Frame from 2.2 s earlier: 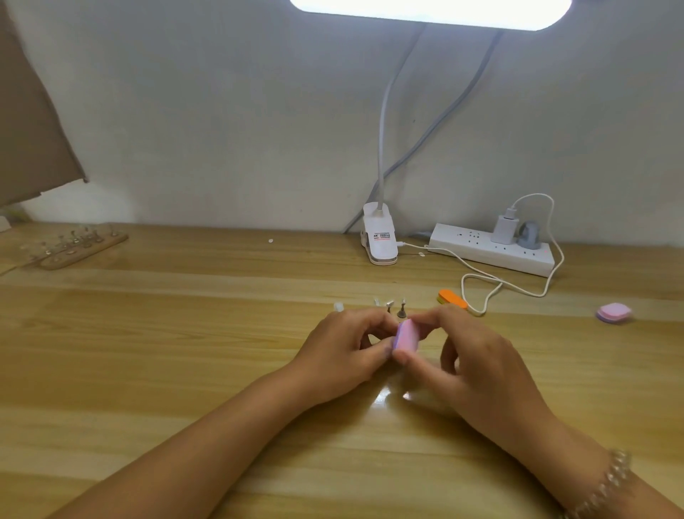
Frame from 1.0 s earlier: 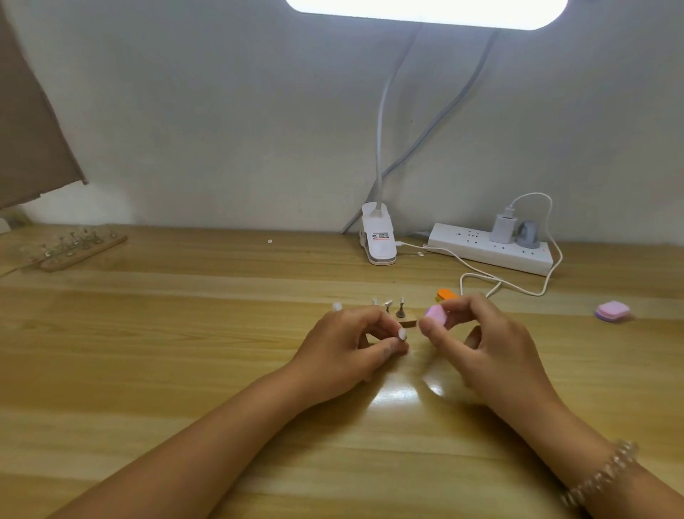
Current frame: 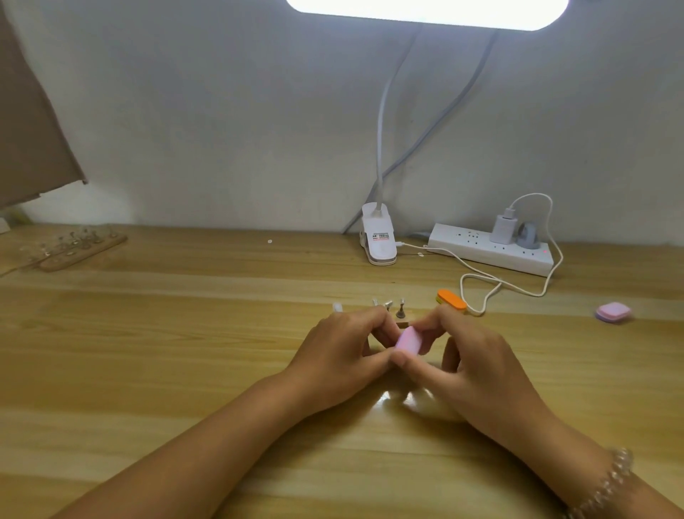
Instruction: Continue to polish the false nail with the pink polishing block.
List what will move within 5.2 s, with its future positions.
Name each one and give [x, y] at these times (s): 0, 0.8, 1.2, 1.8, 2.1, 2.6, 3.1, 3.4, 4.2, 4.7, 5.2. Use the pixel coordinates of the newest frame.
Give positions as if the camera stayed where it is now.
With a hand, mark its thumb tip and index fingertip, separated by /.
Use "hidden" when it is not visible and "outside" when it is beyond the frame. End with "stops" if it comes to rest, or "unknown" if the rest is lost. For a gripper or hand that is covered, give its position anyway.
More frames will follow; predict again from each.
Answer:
pink and purple polishing block: [408, 341] [403, 341] [409, 335] [429, 321] [434, 319] [418, 330] [418, 333] [417, 335] [412, 341] [420, 336] [401, 349]
false nail on metal peg: hidden hidden [396, 332] [396, 319] [353, 283] [354, 305] [354, 305] [347, 304] stops
false nail on metal peg: [375, 303] [375, 303] [375, 303] [375, 303] [375, 303] [375, 303] [375, 303] [375, 303] [394, 324] [397, 334] [397, 333]
left hand: [402, 355]/[401, 347] [389, 346]/[400, 342] [386, 342]/[398, 339] [394, 325]/[395, 323] [358, 291]/[357, 288] [363, 310]/[359, 310] [364, 312]/[356, 312] [375, 316]/[374, 294] [393, 328]/[392, 323] [389, 343]/[401, 344] [386, 350]/[407, 344]
right hand: [396, 357]/[415, 340] [396, 358]/[405, 332] [402, 353]/[414, 328] [415, 334]/[432, 322] [423, 327]/[436, 318] [414, 339]/[420, 331] [409, 345]/[416, 331] [408, 347]/[417, 334] [403, 357]/[413, 336] [408, 351]/[421, 331] [394, 367]/[408, 340]

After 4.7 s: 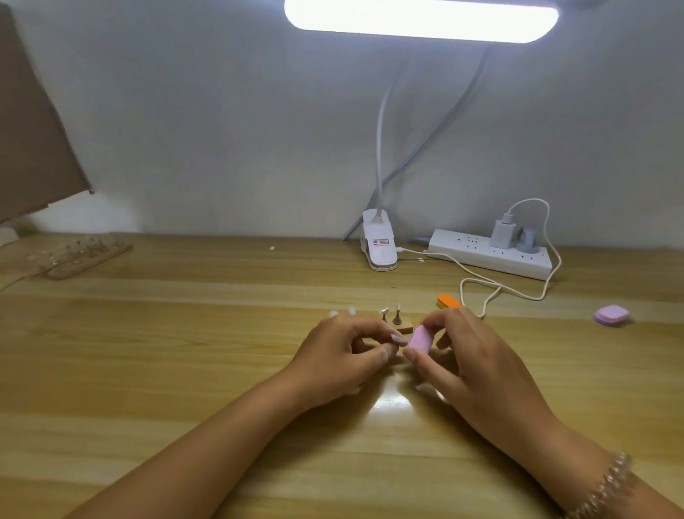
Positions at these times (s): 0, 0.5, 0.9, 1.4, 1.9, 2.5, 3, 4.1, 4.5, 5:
pink and purple polishing block: [420, 340] [402, 353] [415, 333] [418, 331] [413, 335] [403, 348] [406, 337] [406, 338] [412, 343] [406, 336]
left hand: [390, 347]/[402, 348] [388, 354]/[408, 348] [393, 350]/[407, 344] [391, 340]/[404, 341] [391, 346]/[403, 344] [386, 348]/[406, 345] [390, 339]/[405, 341] [392, 335]/[403, 344] [398, 338]/[405, 353] [391, 331]/[401, 344]
right hand: [409, 354]/[421, 335] [396, 370]/[409, 345] [403, 355]/[422, 342] [411, 354]/[415, 322] [402, 359]/[413, 336] [395, 366]/[406, 343] [397, 354]/[402, 324] [396, 362]/[400, 323] [397, 372]/[419, 341] [408, 363]/[400, 322]

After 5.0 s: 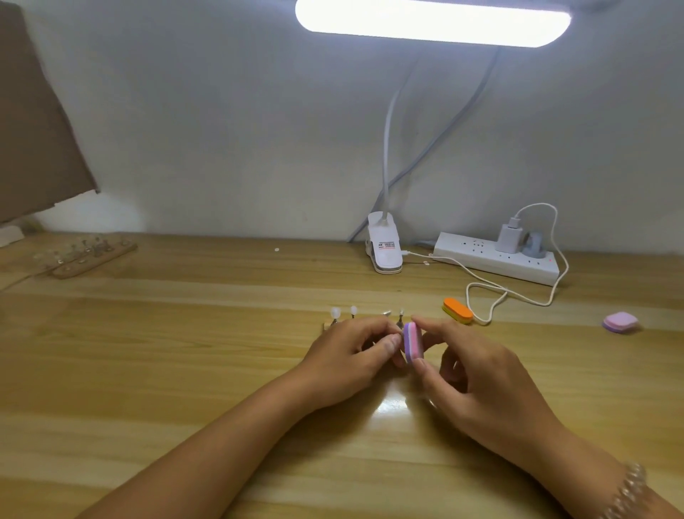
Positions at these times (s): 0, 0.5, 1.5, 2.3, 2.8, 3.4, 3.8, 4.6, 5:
pink and purple polishing block: [413, 341] [421, 335] [409, 352] [408, 348] [430, 330] [421, 335] [415, 343] [410, 355] [427, 340]
left hand: [398, 335]/[407, 349] [401, 345]/[410, 356] [398, 341]/[410, 345] [394, 347]/[405, 347] [405, 345]/[415, 349] [397, 349]/[411, 349] [402, 352]/[414, 353] [403, 362]/[404, 362] [410, 360]/[410, 359]
right hand: [414, 369]/[407, 327] [414, 357]/[424, 336] [406, 373]/[414, 348] [404, 367]/[412, 342] [420, 355]/[437, 333] [411, 357]/[428, 339] [409, 360]/[422, 339] [402, 371]/[412, 350] [414, 353]/[434, 344]

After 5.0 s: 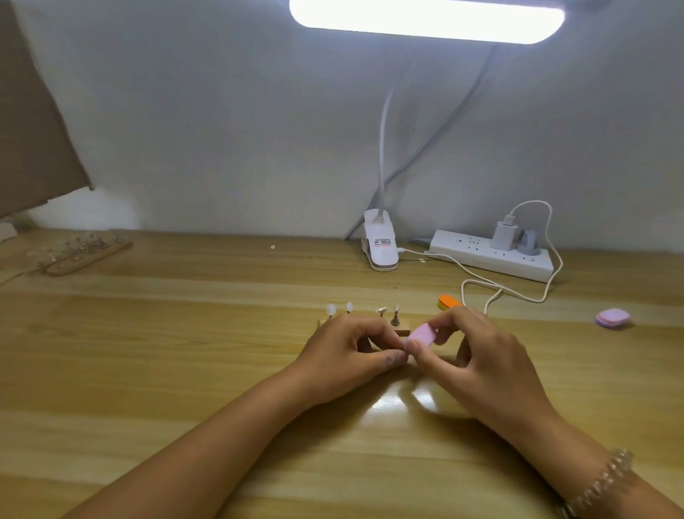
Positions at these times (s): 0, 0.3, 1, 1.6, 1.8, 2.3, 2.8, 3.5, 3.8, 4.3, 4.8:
pink and purple polishing block: [422, 336] [423, 336] [405, 344] [411, 340] [401, 355] [418, 331] [410, 338] [420, 332] [418, 331] [409, 339] [409, 338]
left hand: [405, 356]/[405, 355] [401, 351]/[404, 349] [392, 348]/[405, 343] [385, 347]/[406, 343] [381, 346]/[404, 342] [388, 338]/[404, 340] [388, 343]/[404, 342] [397, 350]/[408, 348] [393, 344]/[406, 345] stops
right hand: [408, 349]/[429, 340] [407, 350]/[427, 338] [401, 359]/[410, 340] [403, 355]/[416, 340] [398, 374]/[404, 348] [409, 348]/[419, 329] [403, 354]/[417, 335] [413, 345]/[421, 329] [411, 344]/[422, 327] [401, 360]/[417, 338] [401, 357]/[413, 333]

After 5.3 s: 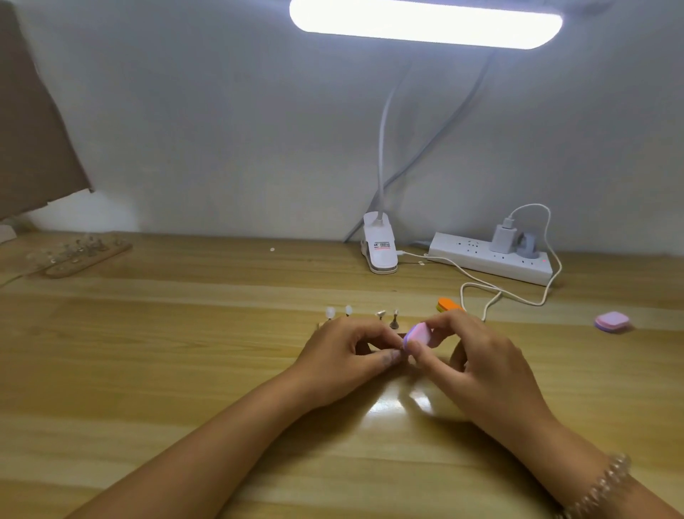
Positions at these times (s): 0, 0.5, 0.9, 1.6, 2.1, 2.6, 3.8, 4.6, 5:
pink and purple polishing block: [417, 336] [402, 356] [420, 334] [408, 346] [417, 338] [419, 337] [412, 337] [411, 335] [421, 329]
left hand: [398, 351]/[407, 351] [395, 356]/[406, 352] [395, 344]/[406, 344] [392, 340]/[406, 339] [393, 341]/[405, 344] [391, 336]/[403, 342] [394, 345]/[410, 346] [384, 343]/[400, 343] [399, 347]/[400, 347]
right hand: [408, 348]/[423, 337] [396, 372]/[405, 351] [410, 351]/[427, 336] [401, 370]/[418, 345] [404, 360]/[424, 340] [410, 354]/[427, 339] [408, 355]/[412, 324] [409, 361]/[407, 320] [414, 357]/[424, 324]

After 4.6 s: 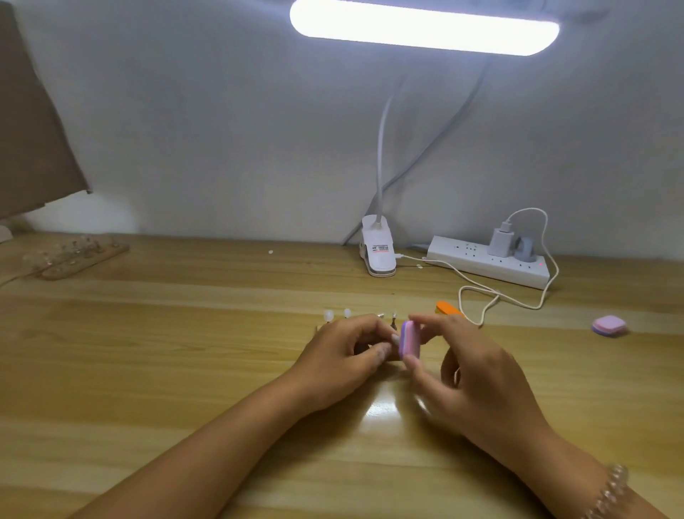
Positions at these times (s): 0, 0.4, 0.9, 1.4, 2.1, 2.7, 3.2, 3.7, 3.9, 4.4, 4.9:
pink and purple polishing block: [409, 339] [419, 333] [412, 341] [403, 352] [420, 339] [432, 329] [405, 347] [404, 348] [421, 333] [405, 349] [407, 354]
false nail on metal peg: [395, 339] [401, 342] [407, 360] [406, 357] [405, 353] [403, 344] [404, 345] [404, 345] [404, 345] hidden hidden
left hand: [383, 347]/[398, 347] [398, 350]/[398, 350] [402, 365]/[408, 363] [389, 352]/[401, 353] [399, 356]/[406, 353] [398, 351]/[401, 353] [390, 351]/[400, 351] [392, 350]/[404, 349] [395, 346]/[404, 350] [392, 347]/[402, 348] [389, 342]/[401, 342]
right hand: [407, 365]/[406, 324] [413, 361]/[423, 328] [415, 357]/[411, 326] [401, 376]/[404, 342] [407, 351]/[421, 340] [423, 340]/[431, 333] [397, 365]/[405, 342] [397, 366]/[403, 341] [413, 349]/[420, 329] [397, 364]/[406, 342] [398, 377]/[416, 350]

